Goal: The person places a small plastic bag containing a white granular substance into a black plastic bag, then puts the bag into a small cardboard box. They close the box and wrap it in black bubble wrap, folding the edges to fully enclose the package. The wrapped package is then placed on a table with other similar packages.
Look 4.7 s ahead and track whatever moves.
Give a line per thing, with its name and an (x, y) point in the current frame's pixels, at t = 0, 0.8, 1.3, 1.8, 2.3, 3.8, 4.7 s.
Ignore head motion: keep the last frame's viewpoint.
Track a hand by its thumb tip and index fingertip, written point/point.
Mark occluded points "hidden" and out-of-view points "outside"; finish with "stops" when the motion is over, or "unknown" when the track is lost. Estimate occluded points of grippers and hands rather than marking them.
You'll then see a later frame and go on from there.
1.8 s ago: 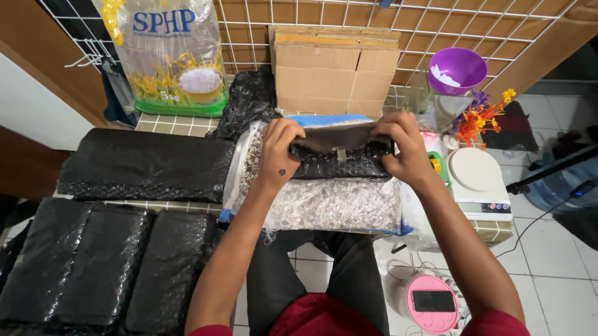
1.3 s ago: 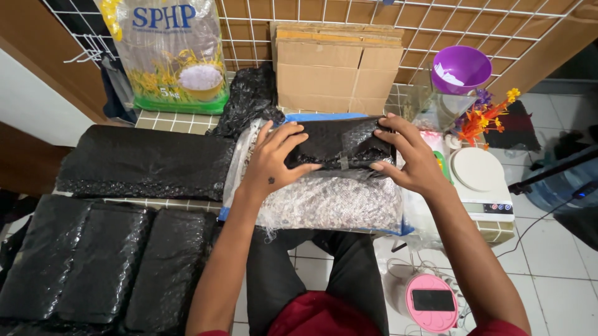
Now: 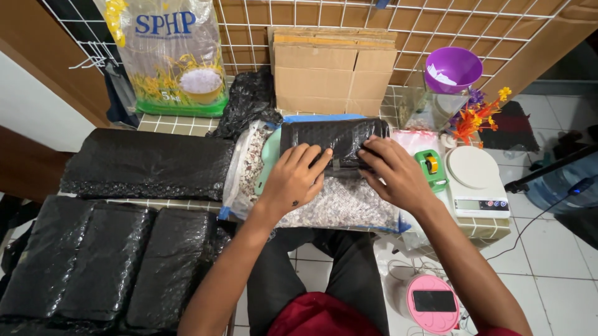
black bubble-wrapped package: (335, 146) (334, 147) (335, 146) (335, 145) (335, 143) (334, 149) (326, 199)
left hand: (323, 169)/(331, 149) (327, 171)/(331, 151) (331, 169)/(331, 153) (327, 173)/(337, 156) (342, 163)/(333, 149) (315, 149)/(287, 130) (267, 253)/(232, 181)
right hand: (361, 170)/(359, 151) (335, 171)/(336, 176) (337, 174)/(335, 175) (345, 184)/(335, 172) (342, 184)/(339, 170) (377, 145)/(387, 122) (397, 207)/(383, 170)

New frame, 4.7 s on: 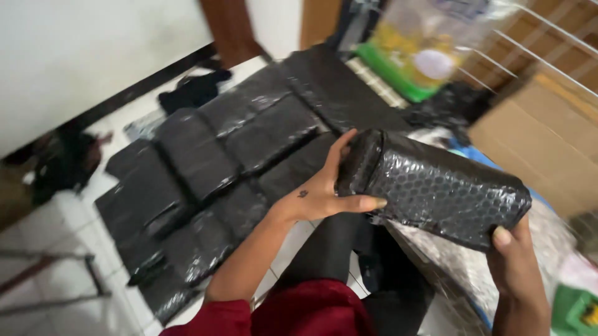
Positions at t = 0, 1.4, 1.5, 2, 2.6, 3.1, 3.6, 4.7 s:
black bubble-wrapped package: (432, 189) outside outside outside (42, 327) (44, 325) outside hidden
left hand: (368, 205)/(354, 132) outside outside outside outside outside outside unknown
right hand: (500, 234)/(497, 193) outside outside outside outside outside (168, 321)/(156, 313) (452, 150)/(449, 146)

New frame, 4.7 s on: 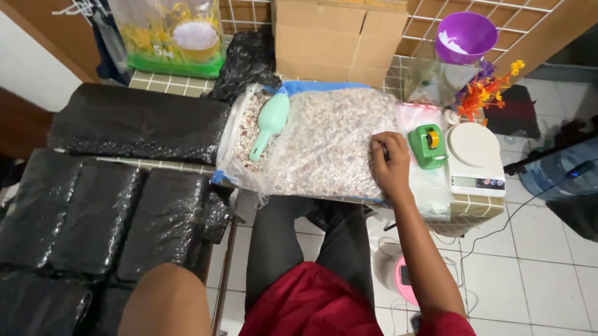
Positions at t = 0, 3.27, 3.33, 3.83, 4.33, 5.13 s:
green tape dispenser: (428, 147) (428, 147) (428, 147) (428, 147) (428, 147) (418, 161)
right hand: (375, 143)/(371, 140) (364, 166)/(361, 164) (364, 167)/(361, 164) (362, 167)/(360, 163) (367, 166)/(364, 163) (415, 175)/(433, 161)

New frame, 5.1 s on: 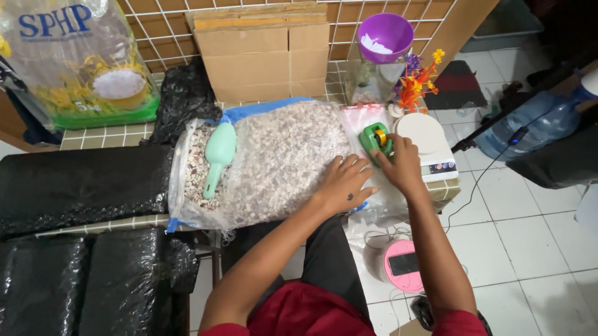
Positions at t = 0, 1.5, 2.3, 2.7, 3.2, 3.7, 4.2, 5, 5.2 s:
small clear plastic bag: hidden (300, 139) (296, 141) (286, 138) (296, 151) (305, 151) (309, 151) (301, 153) (299, 152)
left hand: (373, 191)/(368, 175) (304, 200)/(296, 169) (286, 167)/(288, 162) (289, 159)/(290, 151) (291, 166)/(294, 167) (299, 178)/(288, 161) (282, 158)/(276, 156) (278, 165)/(279, 164) (273, 165)/(277, 157)
right hand: (376, 153)/(388, 135) (359, 156)/(373, 131) (312, 181)/(311, 160) (320, 176)/(313, 165) (329, 170)/(326, 170) (311, 183)/(327, 187) (319, 179)/(325, 170) (319, 179)/(327, 164) (316, 174)/(323, 171)

